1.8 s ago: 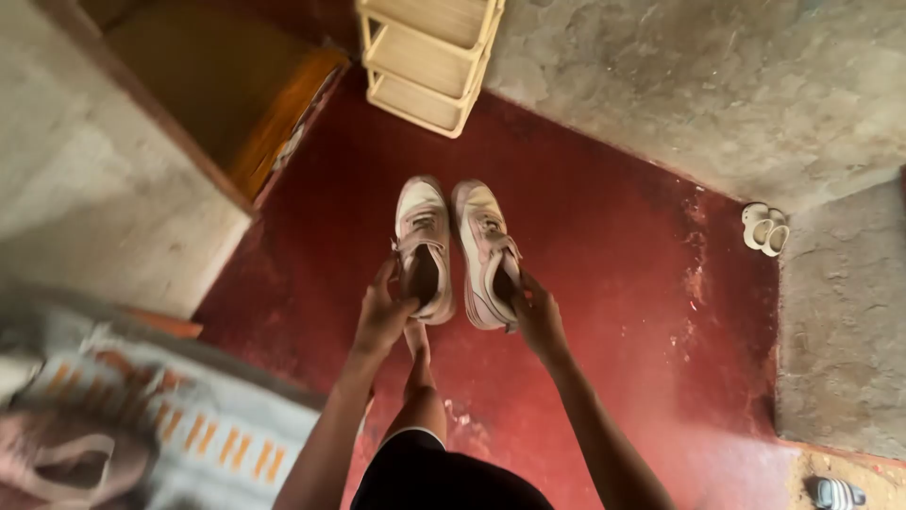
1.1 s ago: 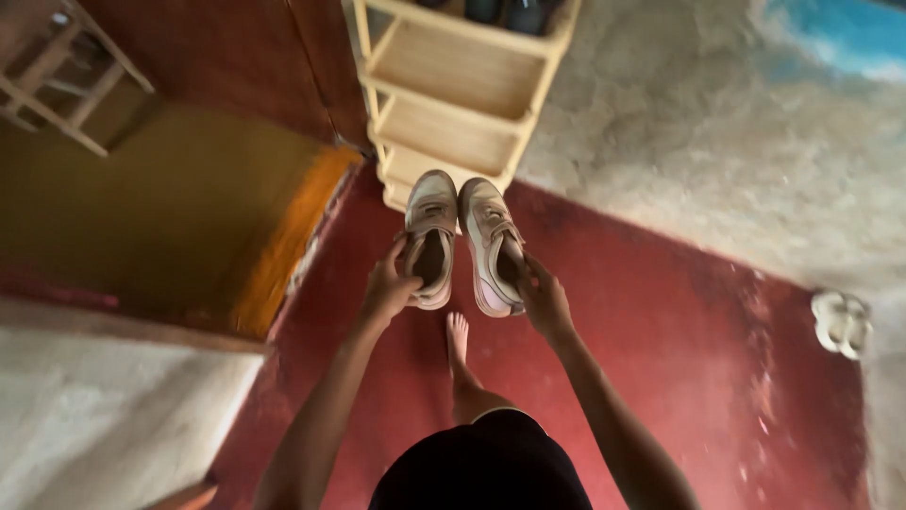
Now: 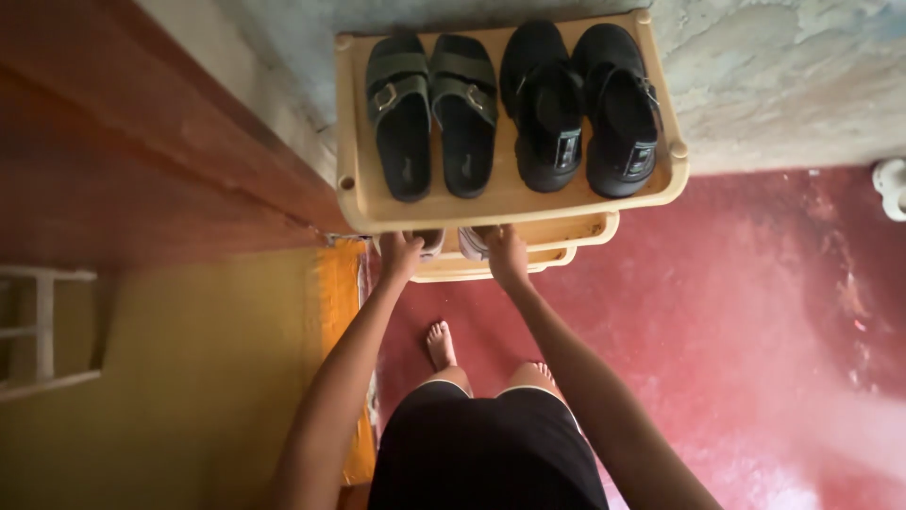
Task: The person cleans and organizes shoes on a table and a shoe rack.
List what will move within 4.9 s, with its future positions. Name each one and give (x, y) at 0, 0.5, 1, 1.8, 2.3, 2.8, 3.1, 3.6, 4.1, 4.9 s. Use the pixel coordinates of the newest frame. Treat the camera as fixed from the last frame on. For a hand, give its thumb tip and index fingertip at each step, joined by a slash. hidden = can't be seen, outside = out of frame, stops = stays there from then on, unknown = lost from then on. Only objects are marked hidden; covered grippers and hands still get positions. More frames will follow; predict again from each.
left hand: (419, 239)/(409, 224) (432, 229)/(426, 220) (427, 230)/(415, 219) (801, 505)/(798, 485) outside outside outside outside outside outside
right hand: (492, 232)/(499, 223) (479, 233)/(477, 233) (491, 245)/(503, 231) outside outside outside outside outside outside outside

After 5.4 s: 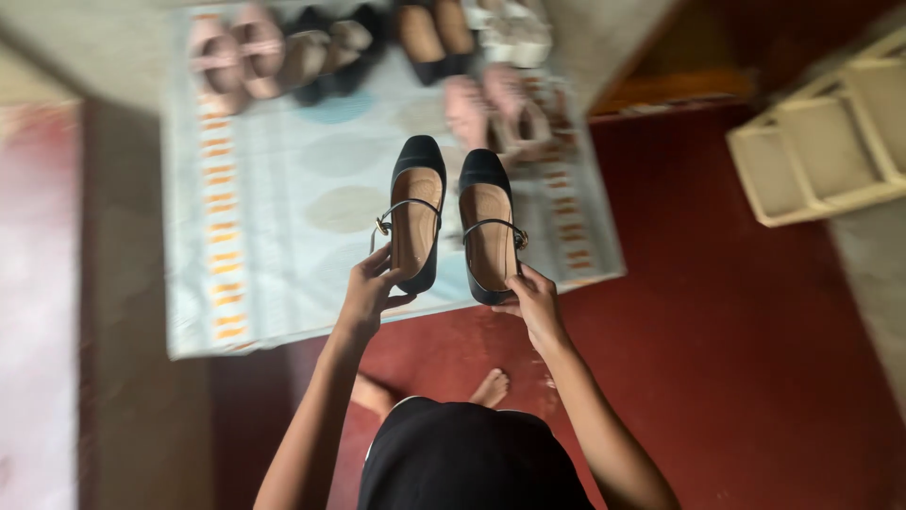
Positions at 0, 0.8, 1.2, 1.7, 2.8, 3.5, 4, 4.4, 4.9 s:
black thin-strap Mary Jane (left shoe): (415, 215) (851, 210) outside outside outside outside outside outside outside
black thin-strap Mary Jane (right shoe): (487, 227) (873, 254) outside outside outside outside outside outside outside
left hand: (404, 270)/(398, 241) (799, 233)/(796, 228) outside outside outside outside outside outside outside
right hand: (511, 279)/(504, 272) (859, 296)/(837, 290) outside outside outside outside outside outside outside

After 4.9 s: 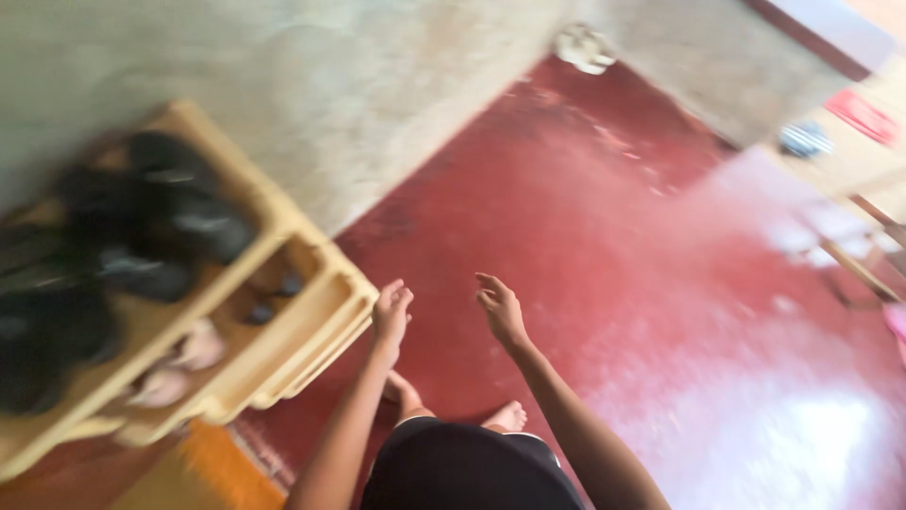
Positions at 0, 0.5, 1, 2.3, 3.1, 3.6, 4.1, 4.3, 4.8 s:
left hand: (408, 293)/(403, 283) (728, 344)/(721, 327) outside outside outside outside outside outside outside
right hand: (478, 292)/(479, 273) (781, 399)/(787, 382) outside outside outside outside outside outside outside

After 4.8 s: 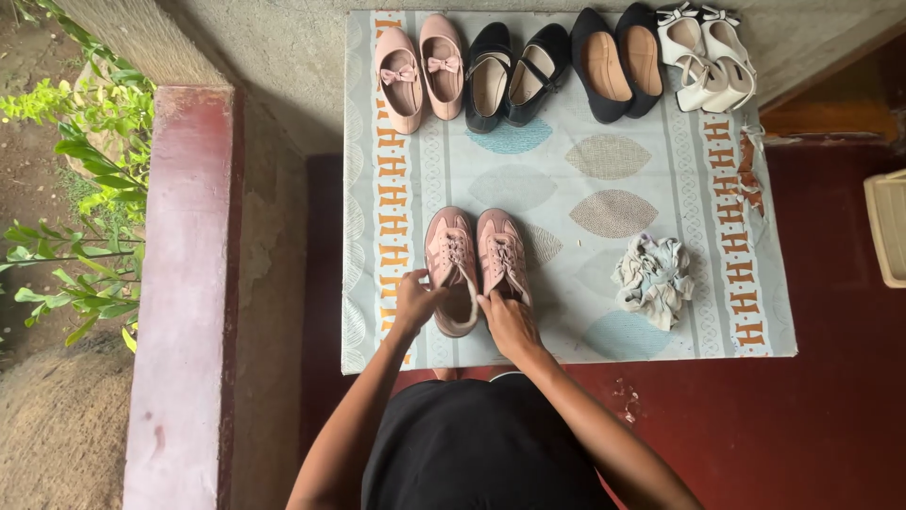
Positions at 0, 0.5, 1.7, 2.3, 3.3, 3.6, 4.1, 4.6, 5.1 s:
pink lace-up sneaker (right shoe): (503, 266) (506, 270) (505, 265) (507, 264) (526, 271) (520, 272) (520, 270) (521, 272) (529, 276)
crumpled grey-white cloth: (653, 279) (653, 279) (565, 264) (540, 292) (556, 278) (558, 282) (568, 250) (565, 229) (559, 216)
left hand: (444, 291)/(425, 271) (448, 295)/(429, 264) (517, 298)/(498, 290) (517, 289)/(519, 290) (514, 276)/(525, 282) (508, 277)/(516, 279) (510, 276)/(519, 278) (509, 276)/(517, 280) (515, 281)/(524, 285)
right hand: (480, 300)/(492, 306) (513, 306)/(509, 296) (579, 260)/(569, 226) (553, 291)/(533, 273) (566, 288)/(549, 261) (574, 289)/(548, 270) (580, 264)/(560, 238) (572, 233)/(559, 215) (561, 220)/(536, 215)

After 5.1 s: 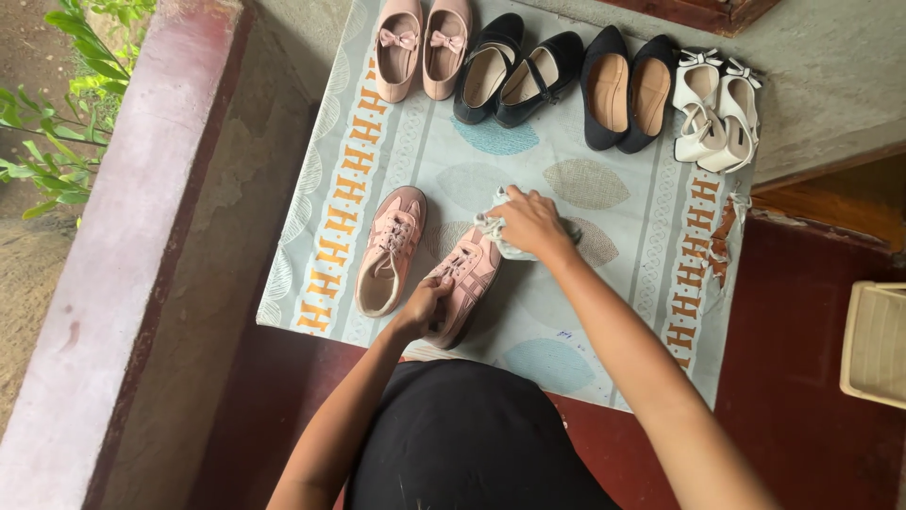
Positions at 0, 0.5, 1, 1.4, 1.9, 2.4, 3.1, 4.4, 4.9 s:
crumpled grey-white cloth: (510, 227) (504, 246) (505, 284) (527, 250) (511, 296) (489, 296) (489, 291) (484, 303) (488, 292)
right hand: (507, 231)/(484, 219) (509, 251)/(487, 239) (502, 298)/(495, 268) (527, 245)/(520, 217) (507, 297)/(511, 271) (493, 310)/(483, 279) (494, 305)/(480, 276) (491, 329)/(468, 295) (493, 312)/(469, 281)

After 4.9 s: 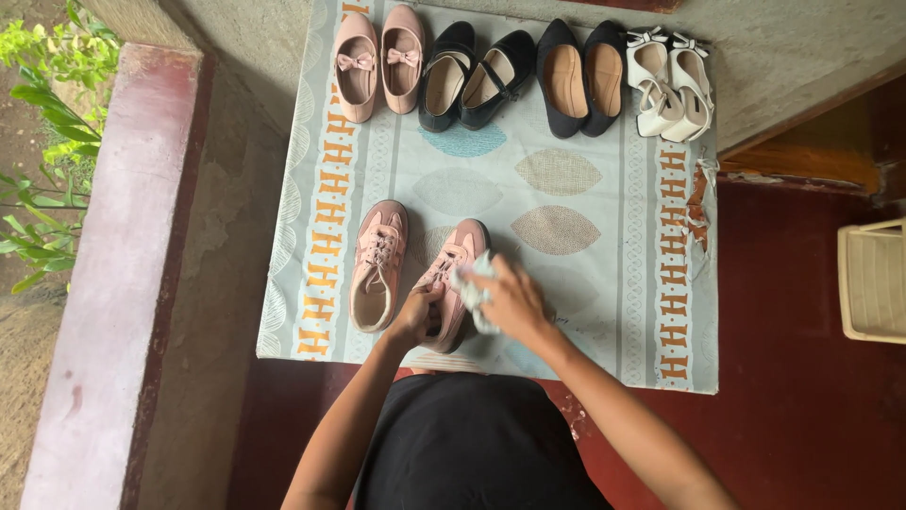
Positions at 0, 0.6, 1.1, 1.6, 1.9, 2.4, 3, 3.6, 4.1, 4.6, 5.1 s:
crumpled grey-white cloth: (476, 289) (472, 301) (483, 297) (470, 324) (484, 291) (473, 329) (481, 299) (475, 299) (464, 311) (471, 301) (462, 344)
right hand: (484, 308)/(456, 281) (482, 318)/(457, 292) (481, 312)/(478, 275) (479, 344)/(456, 314) (481, 312)/(465, 285) (483, 343)/(454, 329) (483, 319)/(459, 300) (476, 323)/(457, 301) (471, 329)/(444, 315) (466, 317)/(451, 287) (475, 349)/(444, 330)

